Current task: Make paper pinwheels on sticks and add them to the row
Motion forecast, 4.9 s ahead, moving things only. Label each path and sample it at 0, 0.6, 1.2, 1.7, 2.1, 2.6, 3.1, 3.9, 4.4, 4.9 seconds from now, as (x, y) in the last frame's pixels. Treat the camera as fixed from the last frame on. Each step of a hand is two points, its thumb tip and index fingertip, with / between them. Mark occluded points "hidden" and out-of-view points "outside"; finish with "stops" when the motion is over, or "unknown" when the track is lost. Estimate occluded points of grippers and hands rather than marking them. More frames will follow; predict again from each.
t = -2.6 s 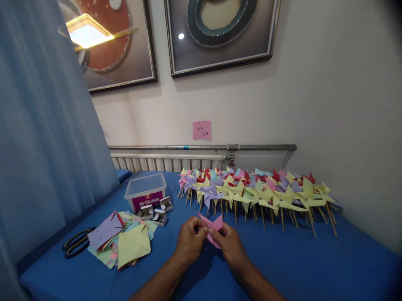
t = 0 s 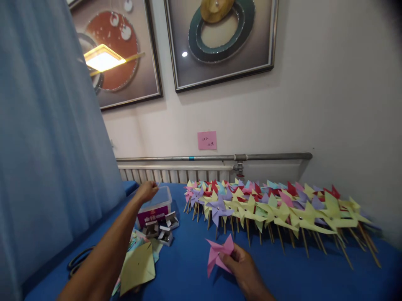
pink paper pinwheel: (219, 253) (229, 251) stops
right hand: (217, 251)/(217, 247) (226, 247)/(228, 247) (223, 249)/(225, 247) stops

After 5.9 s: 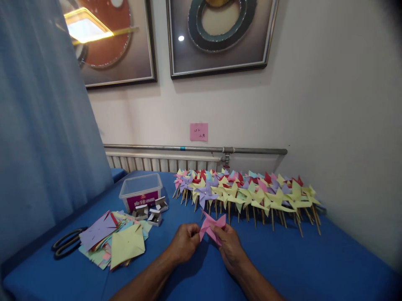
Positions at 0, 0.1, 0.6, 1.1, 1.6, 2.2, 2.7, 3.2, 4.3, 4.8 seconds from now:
pink paper pinwheel: (212, 227) (212, 226) (212, 226) (212, 226) (212, 226) (212, 224) (196, 207) (199, 208) (253, 201) (251, 199)
thin wooden stick: hidden hidden hidden hidden (203, 237) (200, 250) (198, 235) (200, 234) (252, 219) (250, 216)
left hand: (202, 235)/(198, 240) (202, 235)/(199, 241) (206, 232)/(198, 240) (207, 232)/(199, 239) (205, 233)/(200, 241) (211, 239)/(200, 243) (201, 222)/(197, 225) (203, 225)/(199, 228) (195, 234)/(197, 239) (195, 236)/(197, 241)
right hand: (209, 224)/(211, 224) (209, 224)/(211, 224) (210, 223)/(212, 222) (210, 223)/(212, 222) (210, 223)/(212, 222) (211, 221)/(212, 219) (200, 231)/(203, 233) (200, 234)/(201, 241) (253, 223)/(250, 228) (251, 220)/(247, 222)

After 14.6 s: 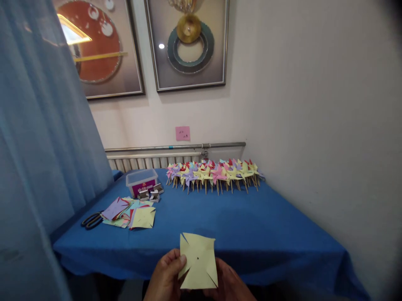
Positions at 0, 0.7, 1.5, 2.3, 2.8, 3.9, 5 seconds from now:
yellow slit paper square: (198, 260) (206, 272) (208, 278) (194, 200) (197, 196) (195, 197) (192, 198)
left hand: (187, 255)/(188, 260) (192, 264)/(194, 265) (189, 281)/(202, 271) (185, 198)/(186, 201) (191, 195)/(194, 196) (191, 193)/(189, 197) (192, 194)/(189, 198)
right hand: (221, 258)/(203, 258) (208, 263)/(199, 261) (206, 269)/(202, 265) (193, 197)/(192, 197) (196, 191)/(195, 194) (194, 194)/(194, 195) (196, 189)/(192, 193)

